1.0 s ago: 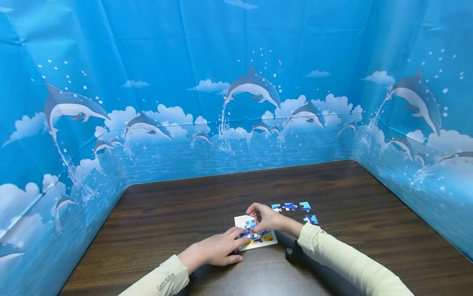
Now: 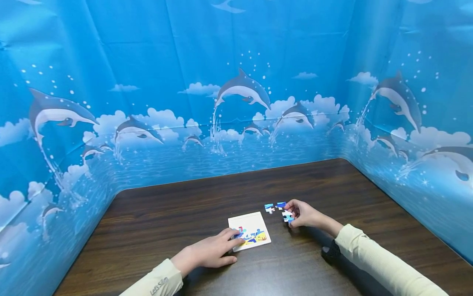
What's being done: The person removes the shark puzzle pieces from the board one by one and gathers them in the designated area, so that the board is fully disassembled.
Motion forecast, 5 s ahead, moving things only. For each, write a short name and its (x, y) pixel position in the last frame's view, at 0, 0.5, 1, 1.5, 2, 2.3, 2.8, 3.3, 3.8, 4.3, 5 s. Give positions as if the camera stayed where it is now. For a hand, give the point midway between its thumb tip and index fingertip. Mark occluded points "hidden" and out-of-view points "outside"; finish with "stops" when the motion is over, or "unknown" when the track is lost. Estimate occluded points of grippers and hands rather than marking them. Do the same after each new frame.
right hand: (283, 218) (282, 222) (282, 222) (274, 217) (240, 218) (228, 223) (229, 227) (233, 234) (233, 235) (230, 235) (225, 226)

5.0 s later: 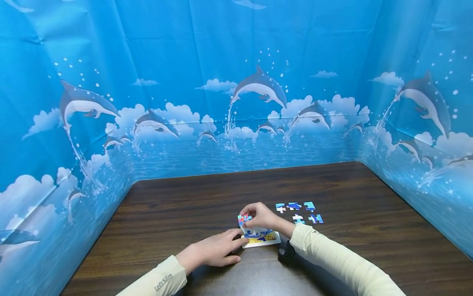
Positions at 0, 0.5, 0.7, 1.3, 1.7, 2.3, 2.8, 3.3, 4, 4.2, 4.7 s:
red and blue puzzle piece: (245, 220) (250, 219) (258, 218) (283, 216) (283, 220) (284, 220) hidden hidden hidden hidden hidden
right hand: (236, 223) (240, 220) (249, 219) (275, 216) (275, 222) (273, 222) (262, 220) (261, 230) (262, 240) stops

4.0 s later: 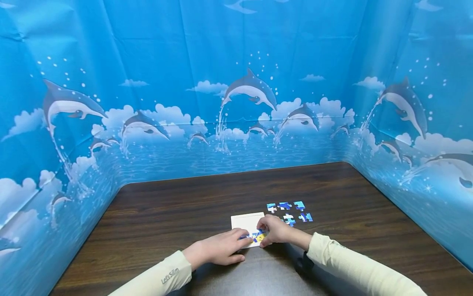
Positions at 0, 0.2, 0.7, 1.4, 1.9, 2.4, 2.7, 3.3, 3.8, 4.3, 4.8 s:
yellow fish corner puzzle piece: (261, 237) (260, 237) (259, 237) (260, 235) (258, 234) (259, 234) (260, 231) (266, 232) (302, 229) (315, 230) (312, 230)
right hand: (254, 239) (254, 240) (254, 240) (254, 241) (254, 233) (255, 232) (257, 232) (262, 232) (298, 231) (311, 231) (308, 231)

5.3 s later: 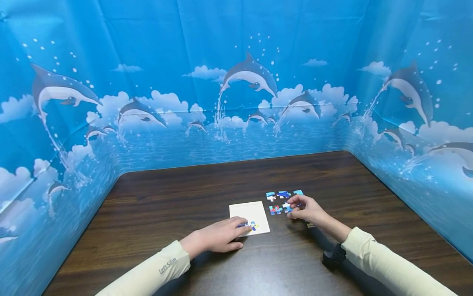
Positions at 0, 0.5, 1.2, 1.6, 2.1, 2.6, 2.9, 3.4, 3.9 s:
left hand: (243, 237) (235, 238) (233, 239) stops
right hand: (283, 210) (247, 215) (246, 231) (247, 231) (245, 233) (241, 224) (244, 223) (247, 224) (255, 225)

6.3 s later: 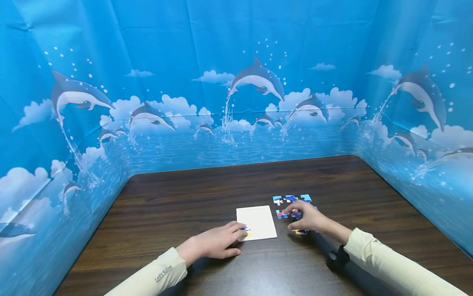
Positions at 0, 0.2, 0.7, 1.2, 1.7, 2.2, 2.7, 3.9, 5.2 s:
blue and sandy-yellow corner puzzle piece: (247, 233) (247, 233) (246, 231) (245, 232) (246, 231) (245, 231) (246, 230) (261, 222) hidden
right hand: (281, 224) (267, 225) (242, 232) (241, 235) (242, 235) (243, 234) (243, 234) (257, 225) unknown

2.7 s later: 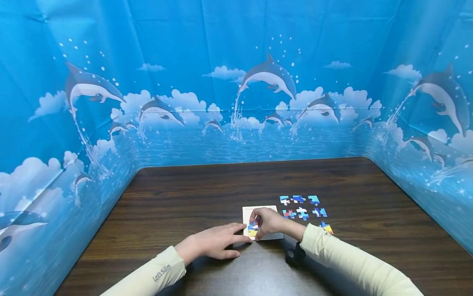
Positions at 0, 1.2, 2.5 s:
blue and sandy-yellow corner puzzle piece: (253, 229) (268, 222) hidden
right hand: (249, 232) (263, 224) unknown

